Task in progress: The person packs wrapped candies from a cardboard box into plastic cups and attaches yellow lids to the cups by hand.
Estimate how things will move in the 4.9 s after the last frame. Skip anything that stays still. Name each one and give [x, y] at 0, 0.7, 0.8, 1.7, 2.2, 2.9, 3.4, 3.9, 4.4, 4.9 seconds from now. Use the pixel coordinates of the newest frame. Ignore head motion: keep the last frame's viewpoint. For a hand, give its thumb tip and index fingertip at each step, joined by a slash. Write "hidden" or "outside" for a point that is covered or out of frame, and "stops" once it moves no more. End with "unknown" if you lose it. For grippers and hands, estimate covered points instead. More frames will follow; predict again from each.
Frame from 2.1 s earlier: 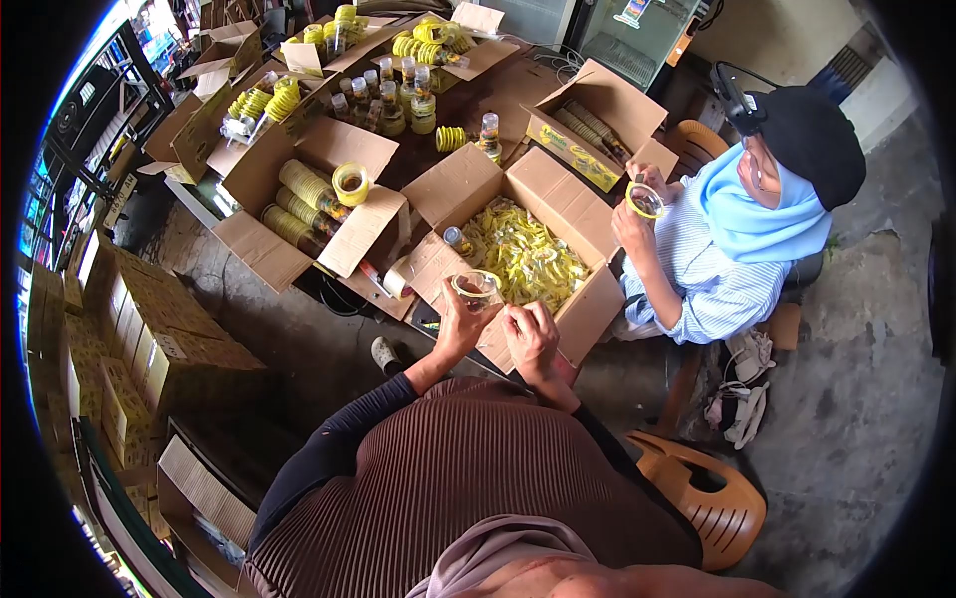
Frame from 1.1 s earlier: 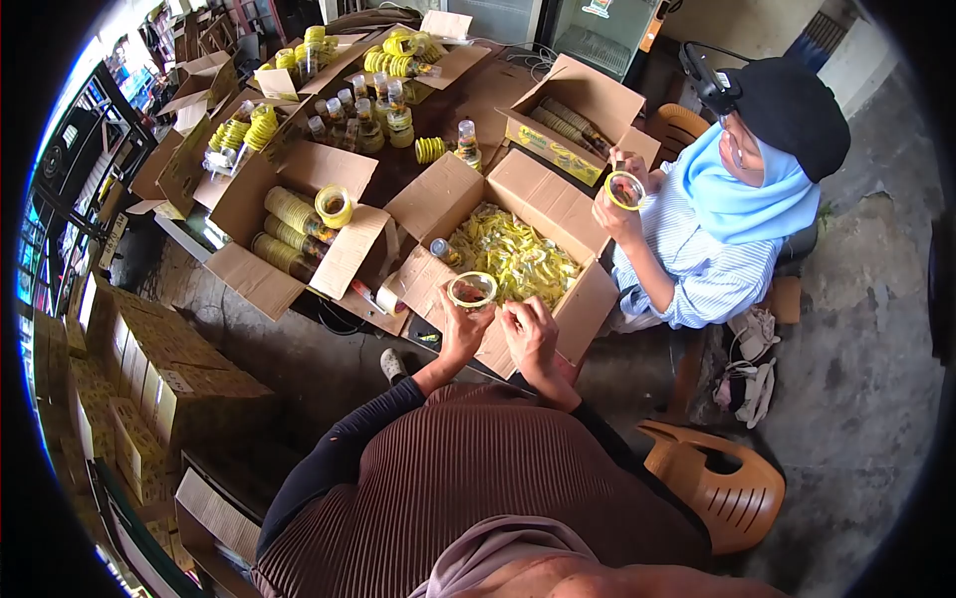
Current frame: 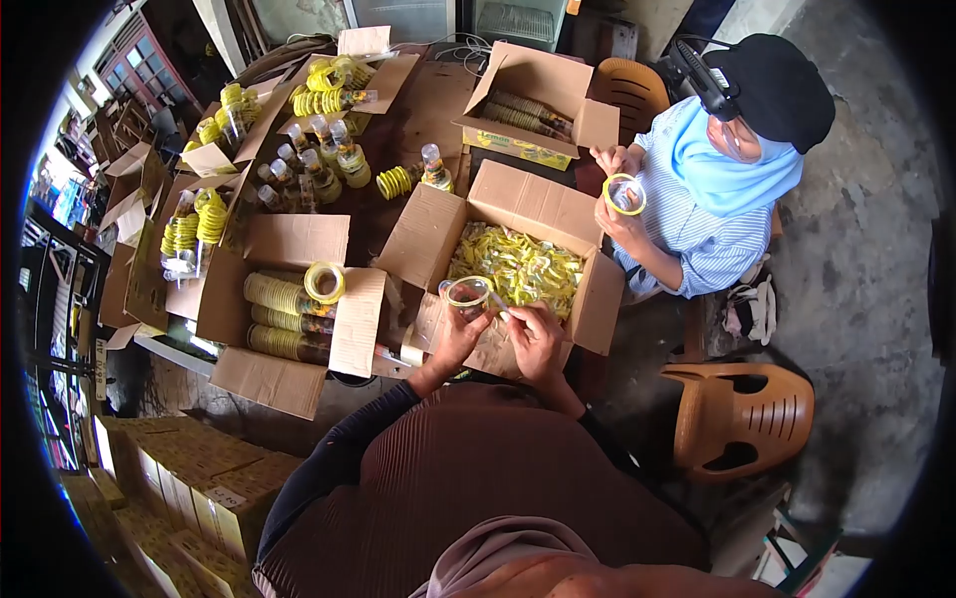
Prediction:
clear plastic cup with pale rim: [468, 295] [451, 302] [453, 302] [443, 331] [451, 332] [458, 300] [486, 305] [433, 296] [297, 268] [325, 278]
left hand: [491, 309]/[472, 287] [463, 322]/[449, 288] [457, 321]/[445, 290] [444, 332]/[448, 299] [446, 327]/[450, 302] [468, 315]/[448, 289] [489, 324]/[471, 284] [442, 319]/[414, 256] [317, 270]/[281, 240] [343, 289]/[313, 252]
right hand: [511, 312]/[516, 305] [510, 329]/[518, 319] [500, 325]/[510, 314] [475, 310]/[474, 307] [474, 313]/[477, 310] [488, 296]/[487, 290] [508, 279]/[513, 278] [520, 309]/[515, 295] [500, 327]/[502, 318] [521, 330]/[523, 323]

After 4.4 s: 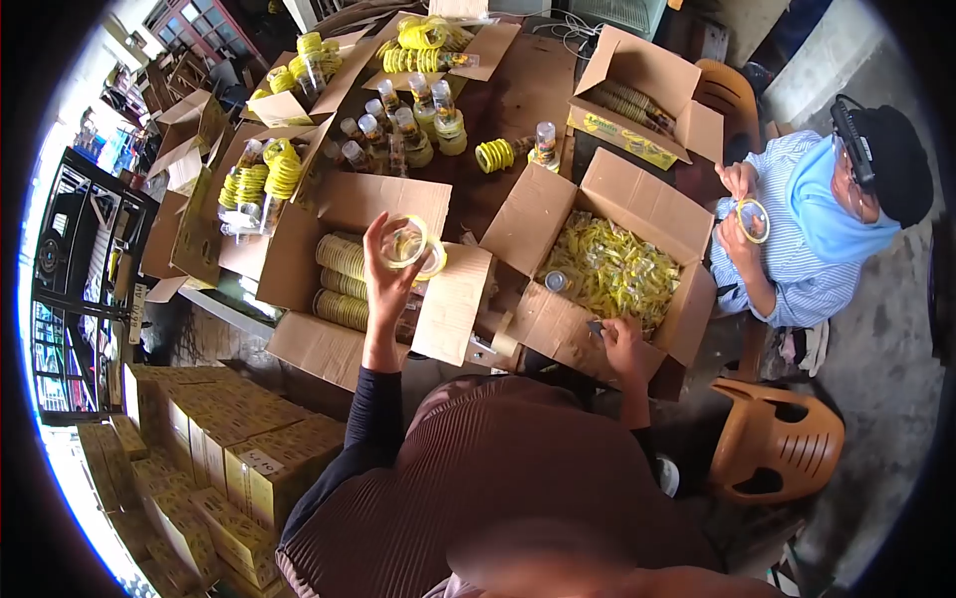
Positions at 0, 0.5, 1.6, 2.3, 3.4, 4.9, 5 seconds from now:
clear plastic cup with pale rim: [402, 242] [425, 253] stops
clear plastic cup with yellow rim: [556, 281] [556, 281] [556, 281] [561, 283] [620, 313] [573, 327] [566, 325]
left hand: [429, 248]/[387, 208] [444, 268]/[416, 223] [563, 156]/[550, 129] [564, 289]/[564, 258] [598, 304]/[600, 283] [561, 352]/[567, 307] [556, 349]/[563, 312]
right hand: [603, 328]/[607, 320] [623, 335]/[626, 328] [704, 371]/[704, 365] [653, 352]/[659, 334] [628, 328]/[647, 313] [611, 323]/[616, 311] [610, 325]/[615, 313]

